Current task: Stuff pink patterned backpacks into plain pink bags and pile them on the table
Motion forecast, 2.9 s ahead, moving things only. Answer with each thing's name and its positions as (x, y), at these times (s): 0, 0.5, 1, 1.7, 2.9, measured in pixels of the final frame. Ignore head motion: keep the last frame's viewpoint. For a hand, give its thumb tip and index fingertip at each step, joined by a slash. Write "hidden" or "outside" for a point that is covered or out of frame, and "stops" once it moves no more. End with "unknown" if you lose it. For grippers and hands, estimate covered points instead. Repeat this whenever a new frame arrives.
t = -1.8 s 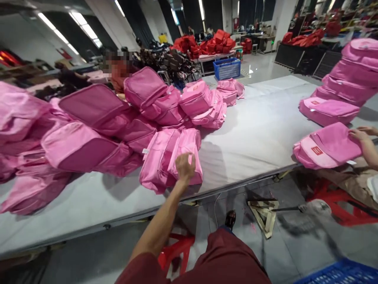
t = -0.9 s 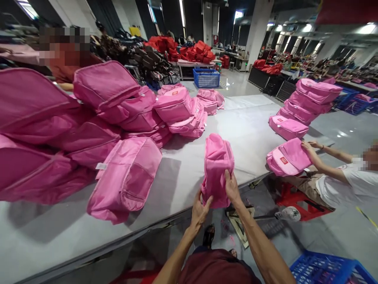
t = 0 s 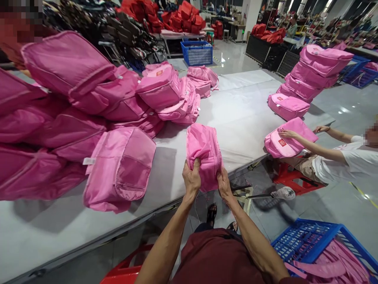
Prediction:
pink fabric backpack: (204, 156) (214, 158) (209, 162) (253, 222) (286, 192)
left hand: (197, 157)/(197, 154) (209, 161)/(208, 159) (192, 163)/(193, 165) (269, 193)/(271, 180) (297, 172)/(281, 175)
right hand: (219, 173)/(216, 165) (229, 165)/(230, 157) unknown

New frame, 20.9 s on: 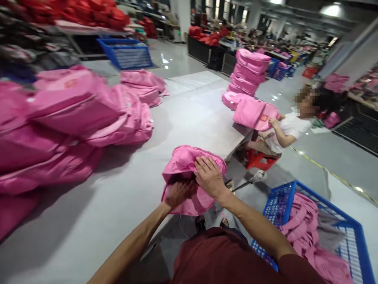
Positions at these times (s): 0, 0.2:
pink fabric backpack: (192, 178) (208, 181)
left hand: (189, 195)/(194, 186) (205, 208)/(211, 207)
right hand: (196, 171)/(194, 162) (226, 167)/(225, 164)

